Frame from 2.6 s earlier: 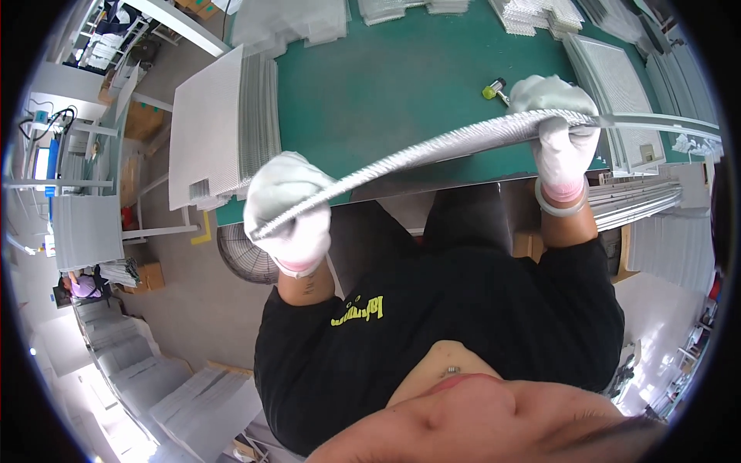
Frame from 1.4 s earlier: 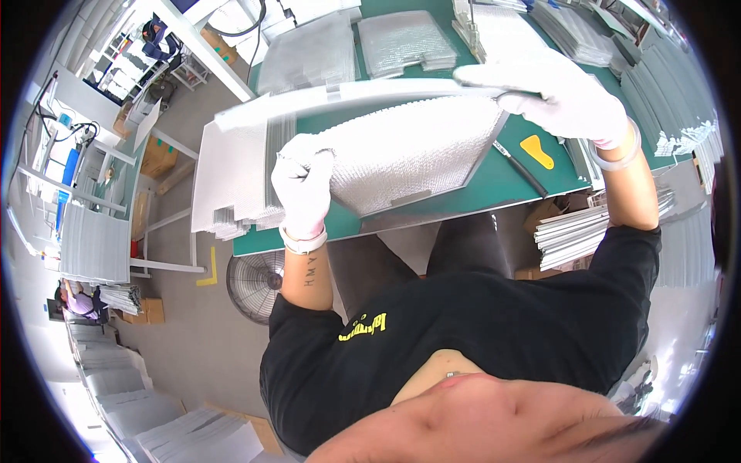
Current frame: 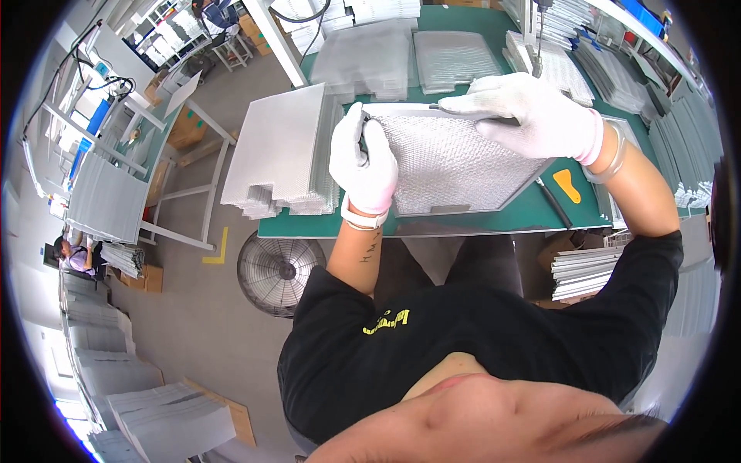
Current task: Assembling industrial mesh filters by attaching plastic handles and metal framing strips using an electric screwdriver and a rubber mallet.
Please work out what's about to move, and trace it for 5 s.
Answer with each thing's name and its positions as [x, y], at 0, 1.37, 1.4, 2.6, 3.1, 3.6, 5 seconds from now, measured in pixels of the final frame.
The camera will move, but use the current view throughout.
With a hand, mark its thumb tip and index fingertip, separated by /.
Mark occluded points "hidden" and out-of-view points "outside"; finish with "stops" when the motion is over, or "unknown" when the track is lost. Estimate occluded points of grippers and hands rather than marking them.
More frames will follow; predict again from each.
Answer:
metal-framed mesh filter: [452, 162] [441, 135] [442, 134] [438, 133] [435, 142] [431, 130] hidden
rubber mallet with yellow-green head: [548, 193] [584, 163] [589, 161] [630, 125] [550, 176] stops
orange electric screwdriver with screw feeder: [535, 17] [535, 17] [535, 17] [535, 17] [535, 17] hidden [543, 58]
left hand: [373, 125]/[356, 108] [530, 151]/[538, 113] [531, 147]/[534, 107] [532, 127]/[515, 80] [533, 152]/[522, 139] [530, 132]/[523, 124] [530, 144]/[522, 140]
right hand: [490, 127]/[448, 107] [577, 201]/[579, 189] [583, 201]/[586, 181] [615, 168]/[618, 126] [557, 116]/[560, 92] unknown

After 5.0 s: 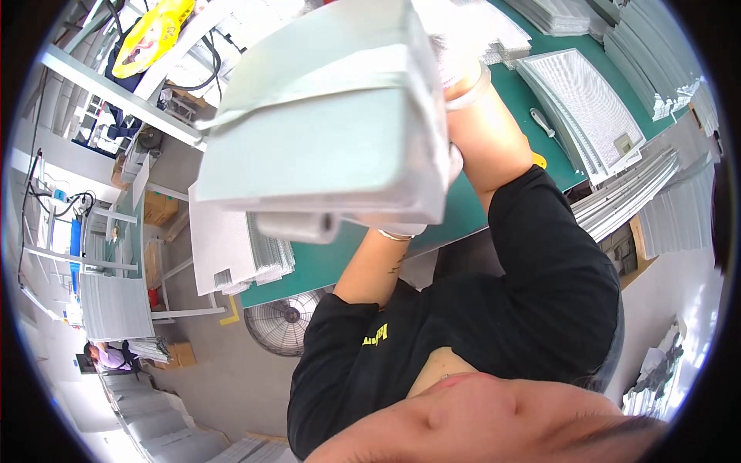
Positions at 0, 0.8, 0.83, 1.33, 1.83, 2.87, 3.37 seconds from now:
metal-framed mesh filter: hidden [387, 245] [383, 240] [413, 264] [440, 269] [463, 272] [416, 230]
orange electric screwdriver with screw feeder: [347, 116] [385, 98] [381, 99] [392, 140] [351, 190] [376, 219] hidden
left hand: [454, 145]/[443, 145] [403, 321]/[404, 318] [400, 321]/[402, 318] [390, 251]/[377, 250] [424, 264]/[413, 246] [438, 262]/[434, 246] [391, 182]/[373, 182]
right hand: [379, 40]/[326, 24] outside outside outside/[387, 2] [355, 92]/[358, 136] [404, 235]/[345, 182] unknown

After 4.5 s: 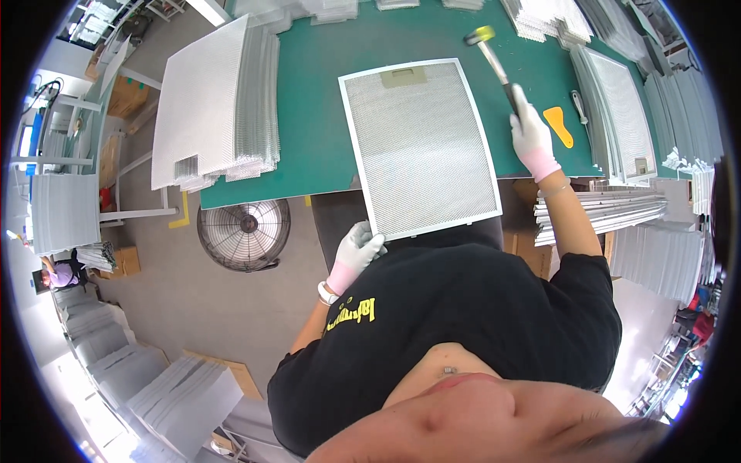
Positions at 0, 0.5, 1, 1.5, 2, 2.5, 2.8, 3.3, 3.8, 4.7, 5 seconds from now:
metal-framed mesh filter: [421, 148] [418, 133] [414, 106] [414, 106] [420, 104] [432, 165] [489, 141] [613, 116] [616, 118] [626, 115] [626, 115]
rubber mallet with yellow-green head: [504, 81] [451, 59] [386, 72] [423, 176] [526, 95] [525, 101] stops
fine notched mesh sheet: [199, 104] [199, 104] [199, 104] [199, 104] [199, 104] [199, 104] [199, 104] [202, 91] [159, 88] [193, 121] [197, 126]
left hand: [380, 233]/[377, 226] [384, 217]/[384, 211] [372, 204]/[374, 188] [359, 217]/[364, 207] [404, 184]/[401, 161] [382, 241]/[380, 241] [355, 221]/[356, 208] [234, 151]/[192, 143] [115, 153]/[120, 144] [215, 223]/[184, 202] [174, 192]/[148, 191]
right hand: [514, 116]/[515, 85] [471, 94]/[462, 63] [419, 100]/[398, 74] [460, 192]/[442, 176] [539, 133]/[536, 105] [475, 115]/[472, 90] [576, 142]/[574, 113] [633, 170]/[642, 175] [637, 176]/[644, 175] [363, 6]/[382, 3] outside

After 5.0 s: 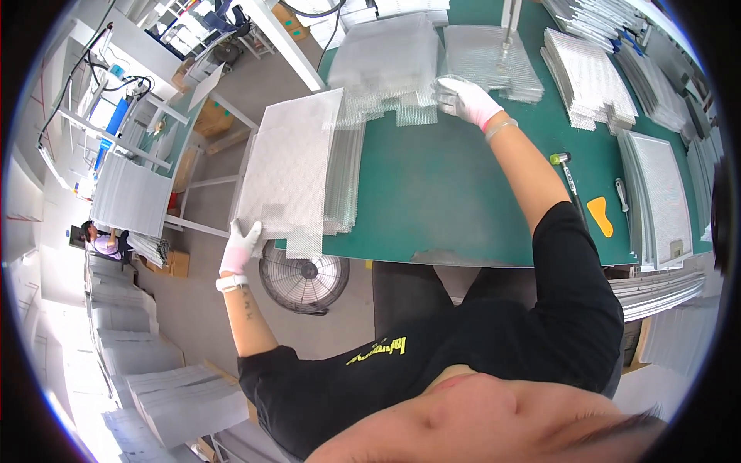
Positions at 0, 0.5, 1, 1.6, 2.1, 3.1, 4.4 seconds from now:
fine notched mesh sheet: [287, 174] [267, 177] [265, 167] [229, 184] [396, 203] [488, 199] [488, 199]
translucent notched mesh sheet: [384, 67] [380, 67] [380, 54] [386, 52] [377, 13] [513, 126] [489, 201]
left hand: [254, 223]/[228, 214] [205, 217]/[201, 215] [210, 213]/[208, 204] [185, 242]/[187, 229] [327, 270]/[317, 252] [435, 236]/[421, 205] [448, 235]/[426, 197]
right hand: [442, 79]/[436, 79] [426, 71]/[423, 69] [429, 45]/[424, 40] [423, 58]/[423, 56] [441, 11]/outside [583, 185]/[579, 148] [524, 254]/[532, 228]

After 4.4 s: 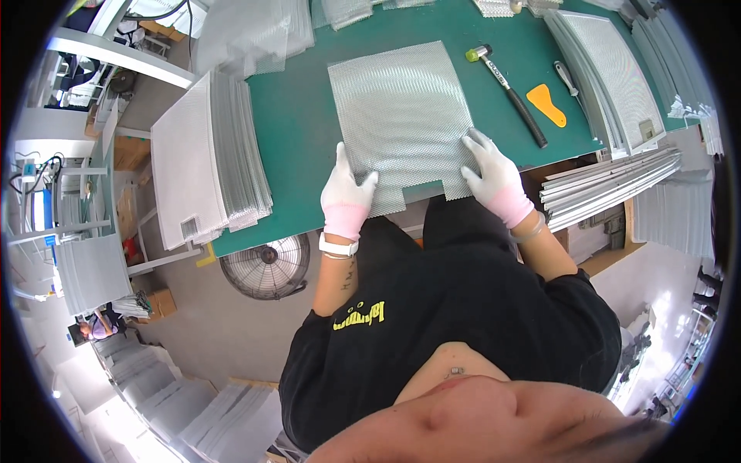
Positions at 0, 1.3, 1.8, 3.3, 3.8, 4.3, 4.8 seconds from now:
translucent notched mesh sheet: [403, 125] [411, 111] [411, 111] hidden hidden hidden hidden
corrugated notched mesh sheet: [359, 9] outside [424, 24] [399, 118] [393, 123] stops
translucent notched mesh sheet: [255, 32] [255, 32] [255, 32] [255, 32] [255, 32] [236, 24] [270, 41]
left hand: [374, 174]/[335, 143] [383, 153]/[363, 132] [300, 153]/[311, 119] [373, 178]/[358, 163] [372, 176]/[361, 151] [386, 171]/[370, 151] [376, 169]/[352, 147]
right hand: [468, 168]/[467, 138] outside [509, 76]/[495, 39] [470, 158]/[469, 131] [460, 127]/[459, 100] [263, 9]/outside outside

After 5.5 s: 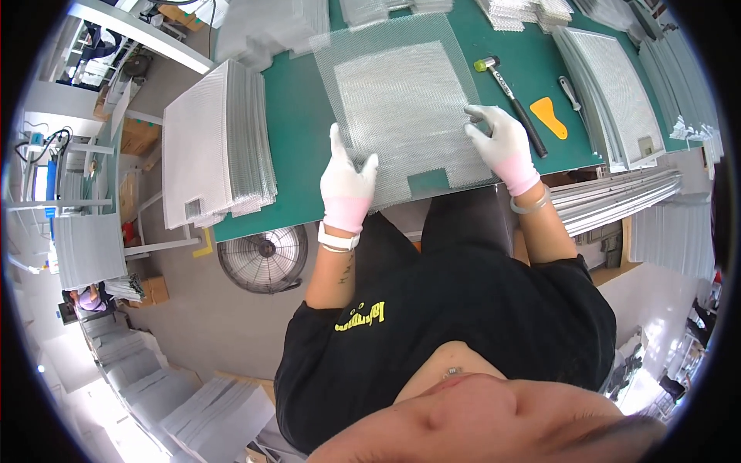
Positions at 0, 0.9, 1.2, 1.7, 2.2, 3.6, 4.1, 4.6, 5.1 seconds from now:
translucent notched mesh sheet: [399, 106] [403, 120] [404, 120] [416, 117] [416, 117] hidden hidden hidden hidden
bright silver notched mesh sheet: [527, 12] [527, 12] [527, 12] [531, 2] outside [406, 116] [410, 117] [417, 120] [417, 120]
left hand: [375, 158]/[330, 126] [377, 160]/[339, 131] [377, 158]/[339, 129] [376, 157]/[362, 127] [359, 163]/[339, 134] [391, 174]/[362, 141] [388, 174]/[359, 142] [374, 171]/[363, 137] [367, 140]/[349, 122]
right hand: [472, 127]/[470, 111] [464, 134]/[463, 117] [463, 133]/[463, 117] [491, 6]/[504, 0] outside [465, 147]/[474, 108] [462, 147]/[468, 117] [473, 156]/[481, 123] [572, 255]/[574, 250]

